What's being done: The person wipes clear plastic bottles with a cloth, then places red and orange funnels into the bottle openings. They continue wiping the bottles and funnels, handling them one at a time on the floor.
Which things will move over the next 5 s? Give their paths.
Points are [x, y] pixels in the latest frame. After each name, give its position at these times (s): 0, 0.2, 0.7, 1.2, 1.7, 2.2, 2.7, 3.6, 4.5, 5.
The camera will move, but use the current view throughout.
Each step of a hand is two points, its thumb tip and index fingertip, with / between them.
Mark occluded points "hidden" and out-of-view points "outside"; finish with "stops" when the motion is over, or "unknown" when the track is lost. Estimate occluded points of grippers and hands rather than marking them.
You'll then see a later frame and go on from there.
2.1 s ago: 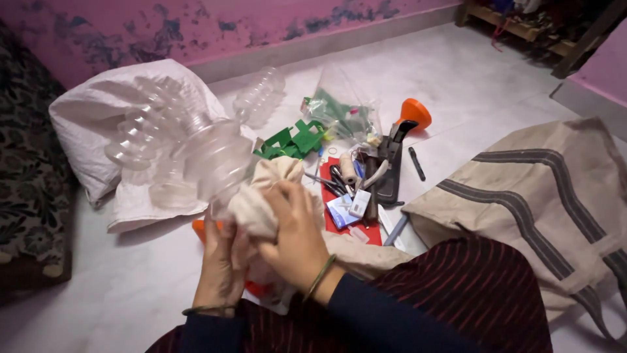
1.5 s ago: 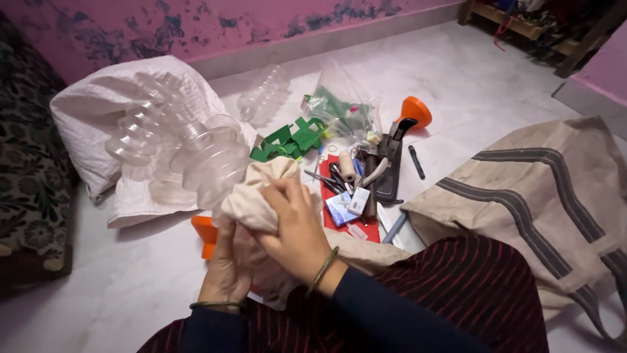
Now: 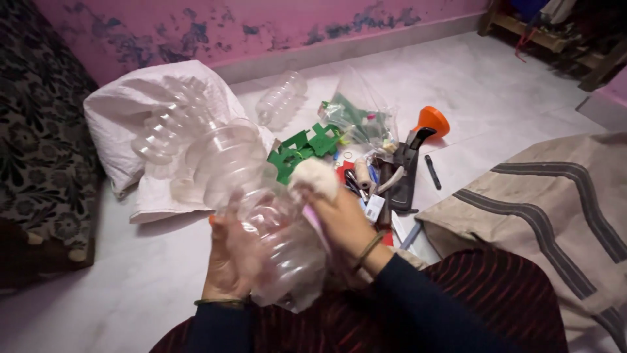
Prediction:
clear ribbed plastic bottle: [257, 211] [260, 206] [259, 214] [283, 206] [267, 216] [280, 219] [286, 230] [301, 227] [275, 237] [279, 234]
cream wiping cloth: [313, 182] [299, 165] [264, 186] [315, 174] [273, 196] [307, 151] [288, 173] [328, 161] [318, 265] [318, 265]
left hand: [211, 223]/[243, 187] [249, 216]/[232, 189] [247, 221]/[239, 187] [251, 218]/[232, 192] [239, 218]/[243, 187] [288, 241]/[247, 183] [298, 251]/[266, 194] [302, 256]/[270, 197] [283, 240]/[248, 213] [286, 239]/[256, 210]
right hand: [300, 196]/[291, 189] [306, 176]/[312, 139] [271, 216]/[271, 175] [315, 178]/[309, 170] [278, 227]/[283, 191] [332, 148]/[323, 136] [302, 179]/[307, 151] [337, 152]/[330, 149] [310, 239]/[313, 220] [337, 218]/[327, 207]

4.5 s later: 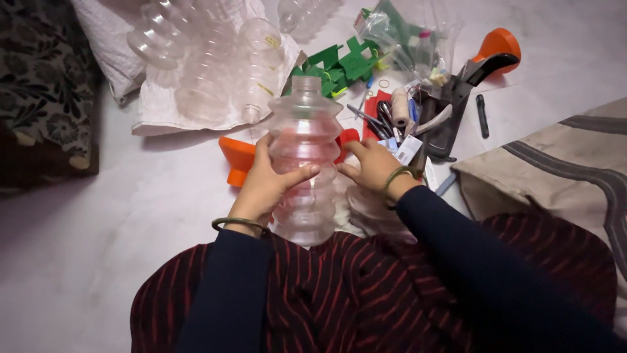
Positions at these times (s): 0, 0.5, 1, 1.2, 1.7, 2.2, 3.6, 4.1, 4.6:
clear ribbed plastic bottle: [305, 164] [310, 161] [312, 164] [315, 163] [318, 167] [315, 162] [329, 152] [338, 160] [341, 160]
red plastic funnel: [343, 145] [350, 135] [370, 87] [365, 52] [337, 56] [317, 52] [331, 71] [355, 83] [366, 81]
left hand: [315, 169]/[275, 133] [318, 168]/[285, 130] [321, 170]/[287, 130] [322, 173]/[291, 127] [326, 178]/[288, 130] [324, 171]/[286, 123] [336, 181]/[297, 112] [344, 189]/[305, 114] [344, 194]/[312, 122]
right hand: [339, 172]/[345, 152] [372, 154]/[361, 139] [374, 118]/[392, 102] [381, 96]/[391, 76] [376, 85]/[372, 76] [369, 103]/[359, 84] [346, 60]/[358, 50] [370, 64]/[366, 63] [374, 56]/[369, 50]

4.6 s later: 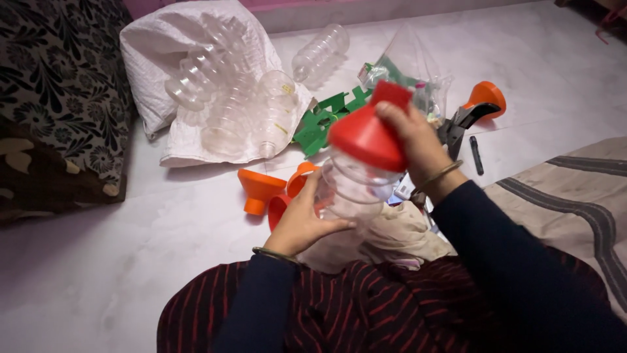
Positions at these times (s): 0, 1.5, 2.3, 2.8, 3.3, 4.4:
red plastic funnel: [372, 130] [367, 133] [412, 60] [395, 76] stops
left hand: [354, 226]/[326, 163] [355, 220]/[325, 164] [353, 217]/[321, 164] [347, 215]/[310, 161] [352, 215]/[319, 158] [348, 216]/[320, 156]
right hand: [379, 111]/[374, 106] [373, 113]/[369, 101] [442, 66]/[447, 67] [409, 102]/[402, 99] [397, 110]/[409, 90] [379, 116]/[373, 98]

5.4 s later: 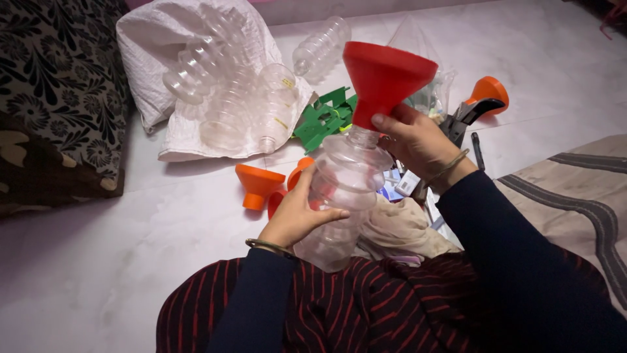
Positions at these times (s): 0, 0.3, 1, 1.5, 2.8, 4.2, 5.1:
clear ribbed plastic bottle: [343, 196] [341, 193] [339, 195] [329, 211] stops
red plastic funnel: [386, 79] [376, 74] [374, 97] [340, 105] [326, 115] [326, 117] [338, 118]
left hand: [347, 216]/[321, 159] [348, 211]/[316, 155] [352, 202]/[310, 154] [347, 194]/[307, 136] [336, 188]/[308, 140] [343, 195]/[314, 142] [338, 197]/[316, 146]
right hand: [378, 118]/[370, 100] [368, 120]/[360, 101] [350, 140]/[357, 118] [322, 155]/[338, 124] [327, 165]/[324, 144] [326, 160]/[327, 135] [333, 164]/[331, 135]

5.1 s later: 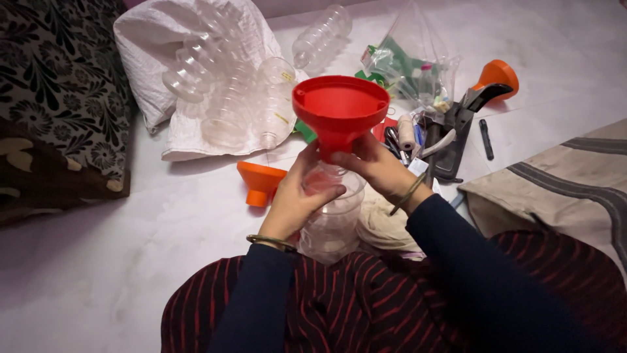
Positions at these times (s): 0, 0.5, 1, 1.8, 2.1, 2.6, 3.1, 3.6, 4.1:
red plastic funnel: [340, 110] [341, 110] [339, 112] [336, 113] [339, 112] [346, 116] [333, 119] [324, 115] [331, 115]
left hand: [342, 191]/[318, 140] [340, 191]/[315, 139] [340, 189]/[313, 136] [339, 188]/[317, 141] [342, 189]/[321, 144] [340, 184]/[318, 143] [337, 173]/[319, 144] [338, 175]/[322, 147] [338, 168]/[324, 145]
right hand: [335, 158]/[333, 127] [333, 160]/[328, 139] [325, 165]/[330, 144] [324, 162]/[338, 134] [328, 159]/[329, 137] [326, 150]/[345, 133] [362, 146]/[396, 69] [350, 146]/[345, 127] [348, 146]/[348, 123]

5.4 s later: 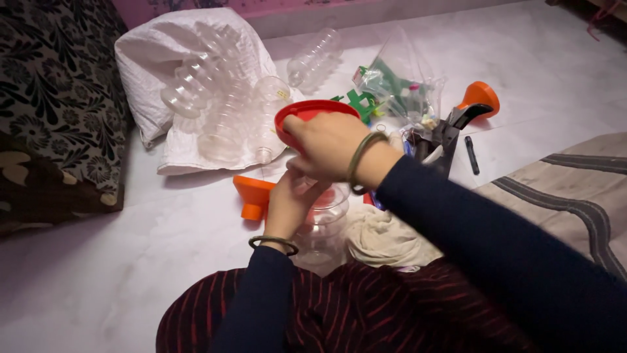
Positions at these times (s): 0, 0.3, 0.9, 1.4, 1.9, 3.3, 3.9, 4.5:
red plastic funnel: [309, 127] [314, 132] [312, 132] [309, 133] [312, 131] [321, 136] stops
right hand: [293, 166]/[294, 130] [329, 162]/[331, 144] [333, 152]/[331, 140] [299, 161]/[295, 126] [309, 155]/[326, 143] [345, 161]/[348, 150] [334, 165]/[324, 134] [342, 161]/[350, 148]

